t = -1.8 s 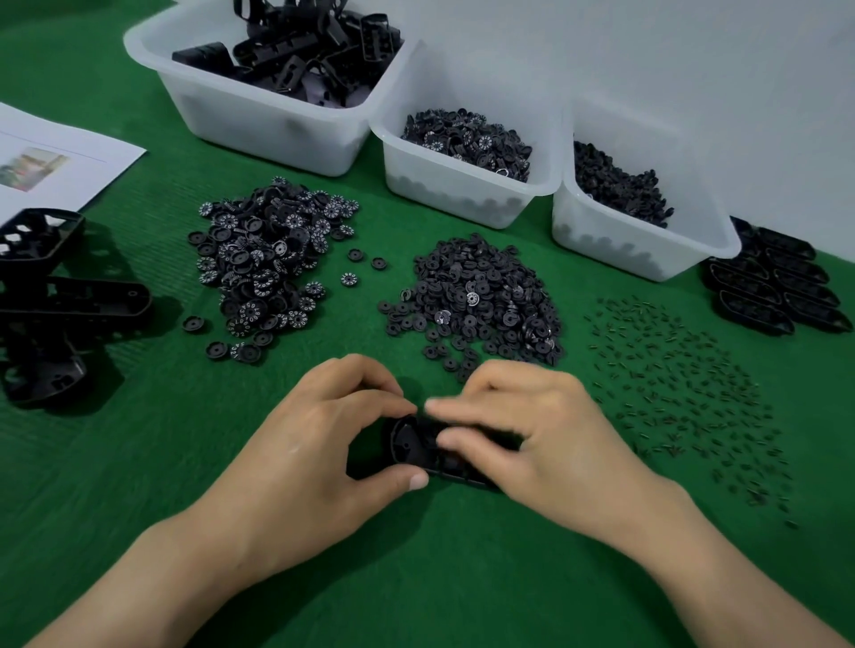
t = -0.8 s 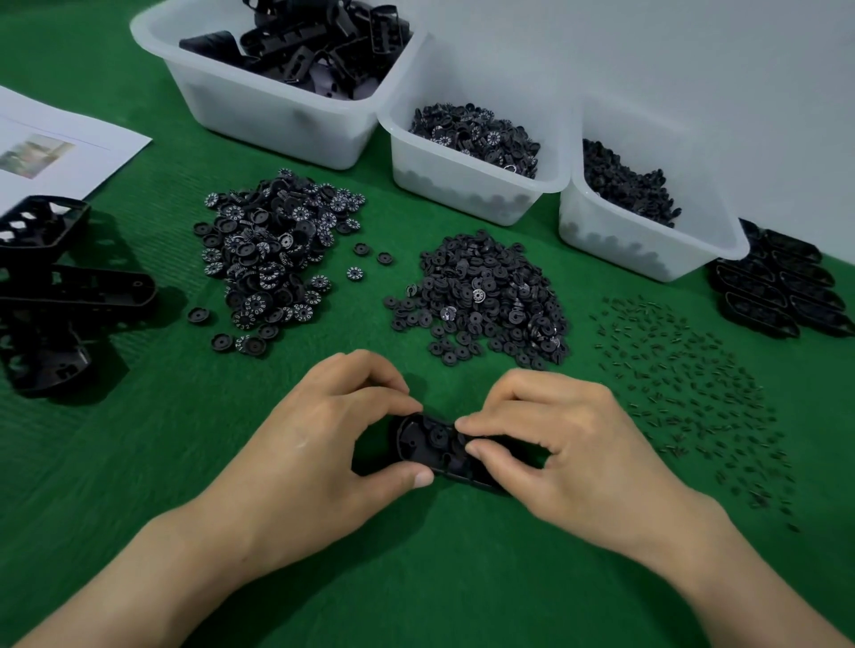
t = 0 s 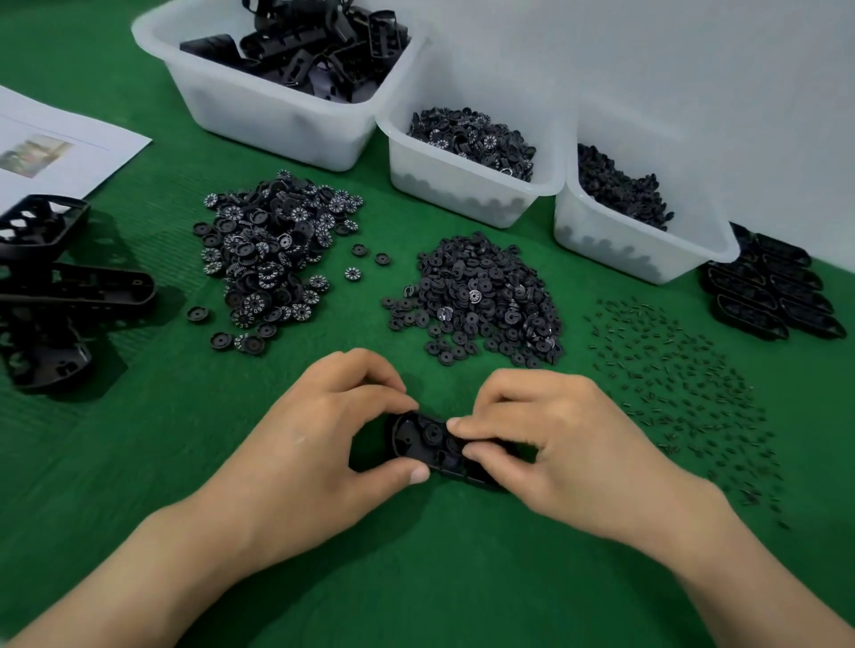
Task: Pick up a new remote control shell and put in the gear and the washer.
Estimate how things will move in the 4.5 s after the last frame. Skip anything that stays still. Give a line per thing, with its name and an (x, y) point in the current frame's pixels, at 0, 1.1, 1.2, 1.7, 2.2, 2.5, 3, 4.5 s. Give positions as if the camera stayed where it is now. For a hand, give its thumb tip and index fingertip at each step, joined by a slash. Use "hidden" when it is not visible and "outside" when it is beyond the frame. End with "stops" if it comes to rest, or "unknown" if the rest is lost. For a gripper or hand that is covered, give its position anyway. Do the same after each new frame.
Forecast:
black remote control shell: (450, 449) (453, 450) (453, 449) (458, 452) (641, 554) (734, 566) (724, 557) (716, 553)
left hand: (441, 476)/(430, 421) (438, 476)/(429, 417) (439, 479)/(431, 416) (438, 485)/(429, 419) (648, 594)/(608, 493) (754, 612)/(683, 512) (733, 592)/(666, 512) (712, 587)/(658, 513)
right hand: (460, 447)/(447, 431) (486, 447)/(474, 436) (486, 453)/(472, 438) (526, 426)/(503, 426) (783, 450)/(783, 437) (799, 496)/(807, 495) (749, 503)/(737, 505) (718, 473)/(708, 468)

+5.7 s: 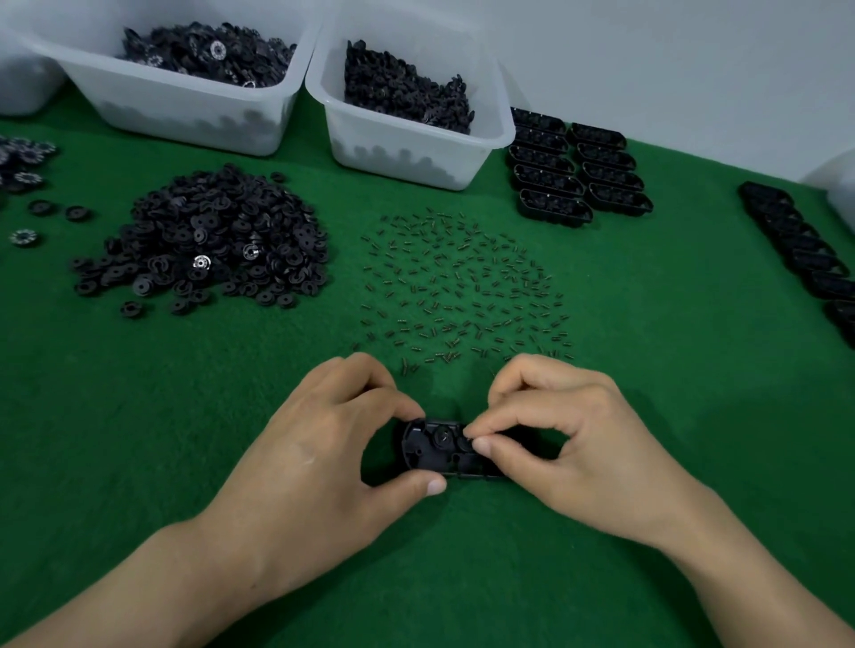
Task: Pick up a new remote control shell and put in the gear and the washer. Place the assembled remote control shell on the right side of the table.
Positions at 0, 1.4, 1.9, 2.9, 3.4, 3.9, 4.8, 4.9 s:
black remote control shell: (457, 450) (466, 448) (468, 450) (648, 253) (633, 226) (639, 219) hidden hidden
left hand: (452, 490)/(424, 427) (448, 487)/(425, 428) (455, 494)/(426, 430) (624, 234)/(605, 230) (620, 226)/(597, 223) (606, 229)/(621, 223) outside outside
right hand: (478, 439)/(464, 437) (529, 418)/(499, 423) (511, 486)/(520, 456) (667, 277)/(667, 272) (650, 243)/(646, 237) (654, 235)/(648, 230) outside outside

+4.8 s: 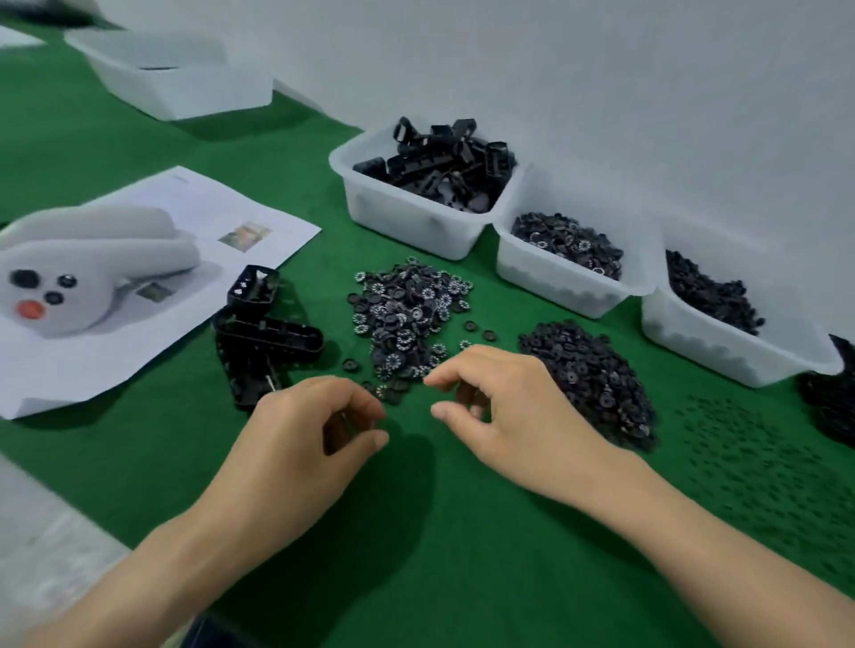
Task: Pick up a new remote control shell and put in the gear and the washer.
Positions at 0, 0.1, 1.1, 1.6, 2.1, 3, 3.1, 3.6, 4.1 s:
black remote control shell: (277, 335) (277, 335) (414, 470) (394, 488) (394, 488) (394, 488) (394, 488) (379, 483) (392, 488)
small black gear: hidden hidden hidden hidden hidden (428, 405) (434, 414) (374, 469) (369, 468)
left hand: (385, 441)/(386, 428) (325, 419)/(328, 403) (396, 483)/(410, 405) (385, 457)/(379, 404) (413, 377)/(399, 284) (369, 453)/(382, 418) (365, 498)/(382, 430) (365, 518)/(370, 458) (364, 504)/(372, 455)
right hand: (428, 408)/(419, 386) (365, 397)/(358, 378) (453, 446)/(436, 442) (452, 365)/(445, 322) (450, 354)/(442, 323) (417, 409)/(424, 402) (423, 419)/(428, 414) (382, 482)/(374, 472) (405, 409)/(424, 411)

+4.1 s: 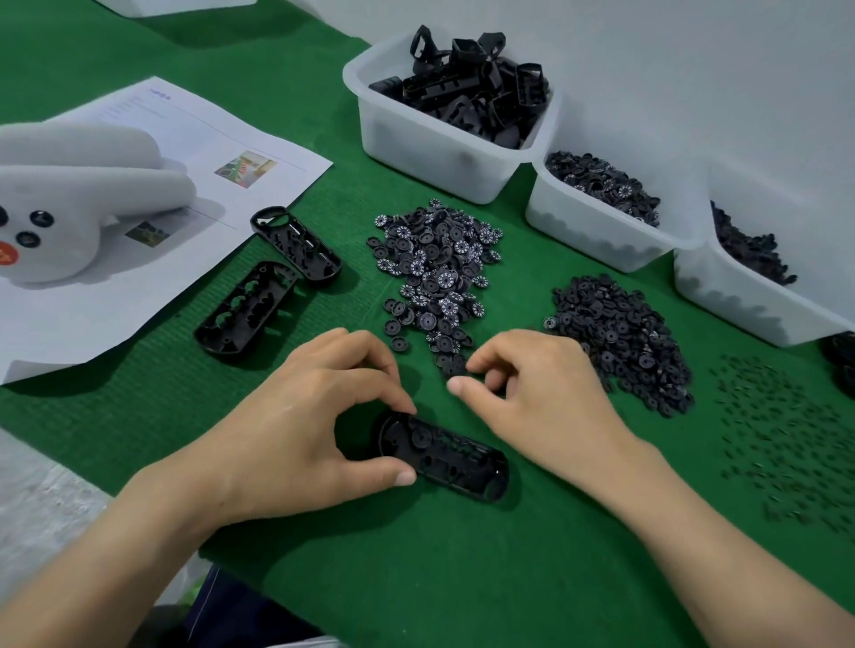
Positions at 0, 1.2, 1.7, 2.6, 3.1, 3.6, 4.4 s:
black remote control shell: (444, 457) (440, 456) (442, 455) (442, 454) (439, 453) (472, 460) (571, 466)
small black gear: (421, 438) (420, 436) (421, 435) (421, 435) (421, 437) (453, 443) hidden
small black gear: (458, 370) (447, 442) (445, 446) (444, 445) (444, 446) (477, 452) hidden
small black gear: hidden hidden hidden (475, 417) (467, 453) (502, 462) hidden
left hand: (422, 478)/(419, 422) (424, 476)/(422, 417) (424, 477)/(423, 415) (424, 477)/(424, 415) (425, 475)/(423, 414) (464, 491)/(455, 424) (572, 495)/(552, 430)
right hand: (448, 372)/(467, 373) (456, 444)/(439, 431) (461, 384)/(457, 370) (476, 424)/(475, 419) (476, 460)/(480, 459) (549, 441)/(538, 436) (570, 430)/(567, 419)

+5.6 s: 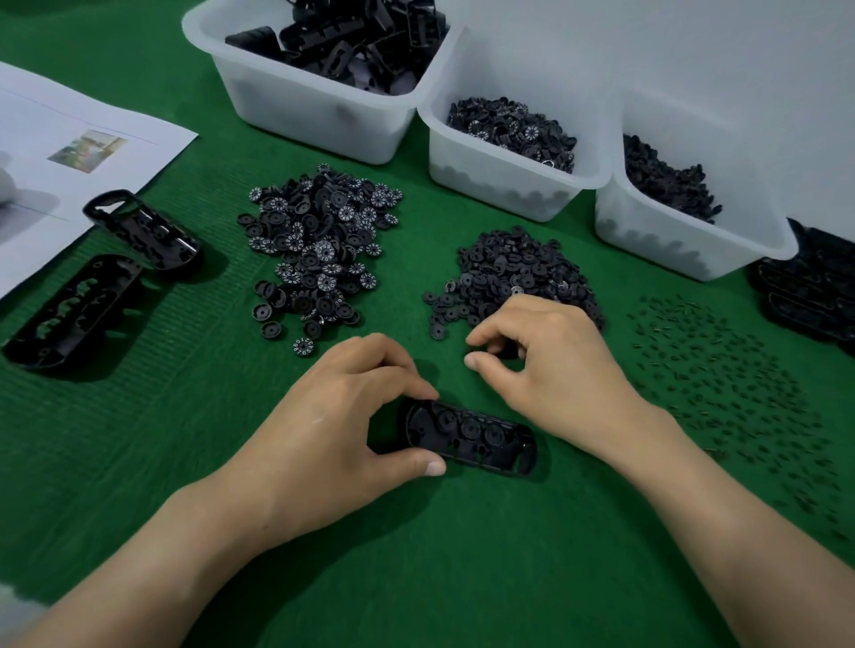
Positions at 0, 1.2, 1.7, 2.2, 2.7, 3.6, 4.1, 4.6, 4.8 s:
black remote control shell: (470, 437) (466, 435) (466, 435) (466, 437) (467, 435) (615, 522) (722, 562) (700, 549) (700, 549)
black plastic washer: (474, 351) (467, 426) (467, 427) (469, 428) (469, 428) hidden hidden hidden hidden
black plastic washer: hidden hidden (463, 371) (479, 373) (494, 428) (647, 527) (754, 566) hidden hidden
tiny metal screw: hidden hidden hidden hidden hidden hidden (696, 457) (698, 532) (672, 522)
left hand: (457, 470)/(446, 402) (450, 468)/(441, 398) (451, 468)/(443, 398) (454, 467)/(442, 398) (455, 467)/(444, 399) (617, 566)/(592, 481) (740, 620)/(684, 516) (722, 600)/(662, 513) (723, 598)/(661, 514)
right hand: (464, 354)/(465, 344) (435, 347)/(439, 343) (460, 380)/(449, 366) (476, 378)/(475, 376) (494, 436)/(488, 420) (730, 444)/(724, 439) (695, 461)/(682, 446) (703, 532)/(705, 539) (680, 525)/(675, 527)

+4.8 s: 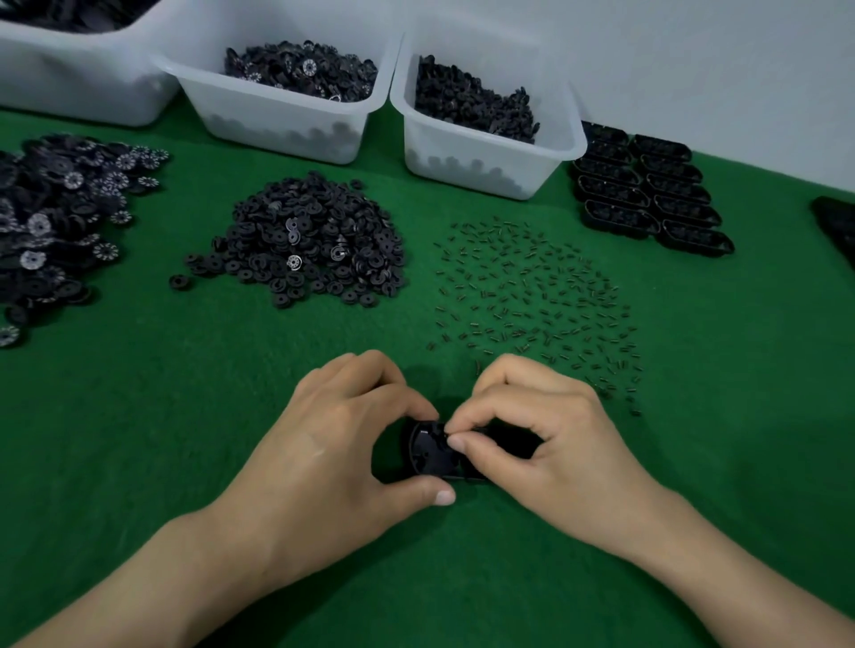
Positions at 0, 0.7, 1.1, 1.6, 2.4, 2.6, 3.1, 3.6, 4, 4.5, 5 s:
black remote control shell: (465, 454) (462, 451) (455, 449) (435, 446) (469, 451) stops
tiny metal screw: hidden hidden hidden hidden (478, 369) (478, 369) (486, 371) (471, 356) (489, 356) (480, 423) (475, 437)
left hand: (467, 497)/(440, 431) (463, 498)/(441, 430) (462, 497)/(440, 435) (461, 499)/(435, 436) (461, 500)/(440, 421) (469, 507)/(443, 406) (467, 466)/(452, 387) (476, 355)/(471, 359) (501, 360)/(484, 365) (486, 491)/(472, 403) (460, 497)/(458, 423)
right hand: (454, 437)/(448, 440) (467, 433)/(470, 441) (452, 439)/(459, 438) (450, 439)/(464, 439) (500, 364)/(487, 360) (479, 366)/(458, 358) (485, 367)/(475, 362) (471, 359)/(476, 364) (485, 362)/(479, 360) (485, 423)/(482, 426) (479, 437)/(474, 438)

